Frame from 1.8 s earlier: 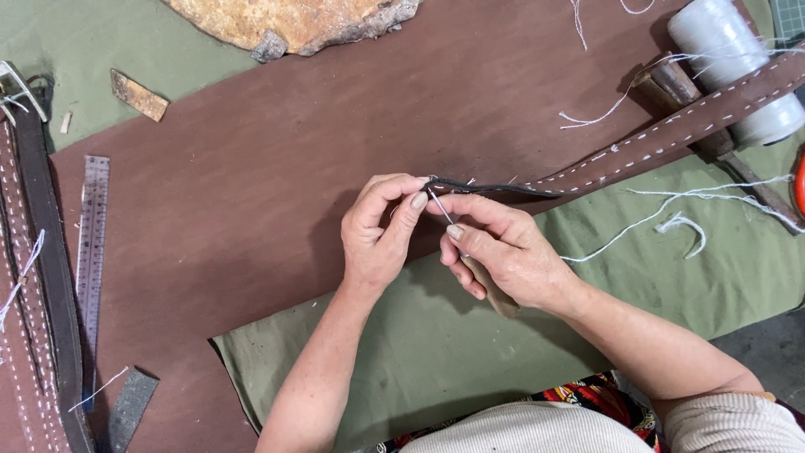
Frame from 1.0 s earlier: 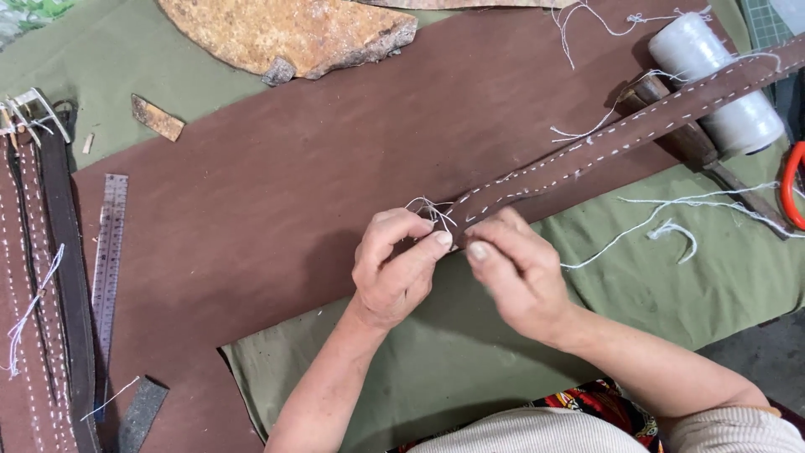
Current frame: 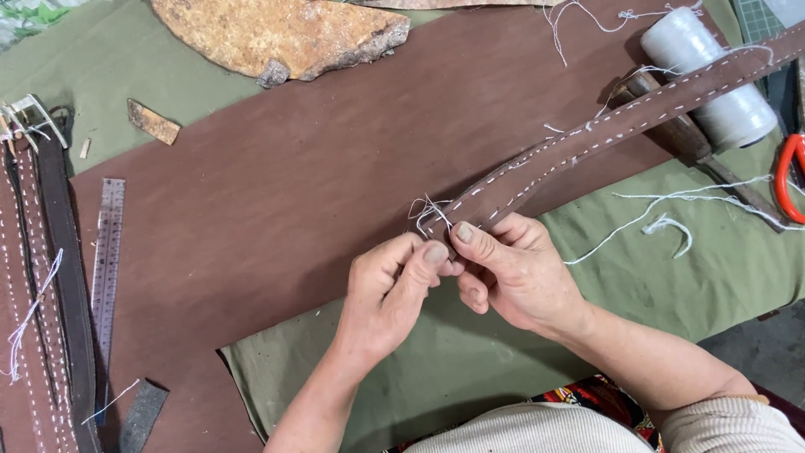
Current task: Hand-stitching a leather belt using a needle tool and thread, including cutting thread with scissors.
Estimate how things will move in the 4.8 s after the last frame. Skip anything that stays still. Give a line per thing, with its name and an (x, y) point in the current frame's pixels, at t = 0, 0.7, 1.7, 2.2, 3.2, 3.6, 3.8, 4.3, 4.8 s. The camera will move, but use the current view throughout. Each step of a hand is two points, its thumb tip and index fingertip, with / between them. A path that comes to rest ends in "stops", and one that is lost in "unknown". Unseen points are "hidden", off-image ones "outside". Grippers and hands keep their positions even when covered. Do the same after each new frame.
brown leather belt with white stitching: (606, 130) (601, 125) (599, 120) (598, 122) (610, 119) (601, 106) (600, 101) (612, 113) (595, 107)
left hand: (440, 245)/(446, 276) (440, 243)/(468, 266) (437, 243)/(468, 260) (442, 245)/(466, 268) (438, 247)/(461, 267) (441, 229)/(464, 249) (441, 229)/(464, 249) (436, 241)/(457, 264) (439, 234)/(458, 258)
right hand: (458, 228)/(449, 233) (474, 222)/(452, 226) (471, 236)/(460, 238) (479, 242)/(464, 226) (483, 239)/(464, 251) (479, 234)/(469, 246) (478, 231)/(469, 242) (474, 240)/(469, 255) (480, 222)/(476, 251)

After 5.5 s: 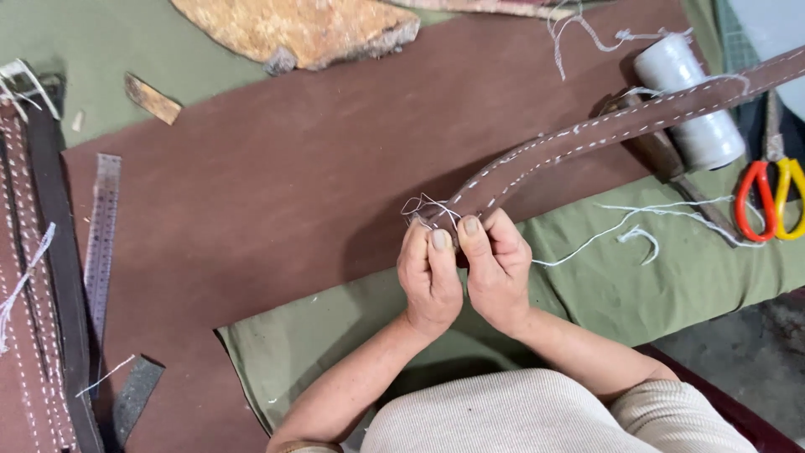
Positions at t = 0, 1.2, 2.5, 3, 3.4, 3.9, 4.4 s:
brown leather belt with white stitching: (591, 135) (576, 127) (598, 137) (604, 140) (624, 136) (630, 131) (633, 129)
wooden-handled stitching awl: hidden hidden hidden (457, 225) (490, 247) (504, 222) (508, 234)
left hand: (435, 233)/(450, 253) (431, 236)/(446, 256) (439, 232)/(453, 257) (387, 202)/(376, 189) (443, 183)/(434, 157) (452, 180)/(441, 173) (448, 184)/(445, 182)
right hand: (474, 221)/(466, 247) (472, 235)/(460, 248) (482, 227)/(475, 251) (454, 240)/(447, 229) (502, 249)/(481, 254) (513, 238)/(511, 223) (520, 234)/(511, 241)

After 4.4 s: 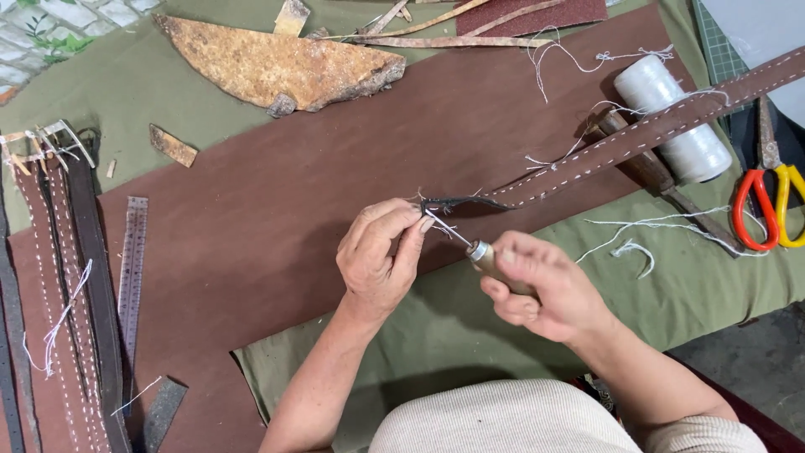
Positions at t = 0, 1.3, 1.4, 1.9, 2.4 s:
wooden-handled stitching awl: (487, 257) (472, 248) (470, 252) (460, 259) (436, 250)
left hand: (423, 216)/(418, 214) (407, 216)/(411, 217) (406, 217)/(410, 218) (407, 222)/(413, 225) (405, 223)/(396, 222)
right hand: (499, 256)/(490, 264) (474, 265)/(480, 240) (472, 268)/(475, 246) (458, 273)/(462, 251) (443, 269)/(444, 245)

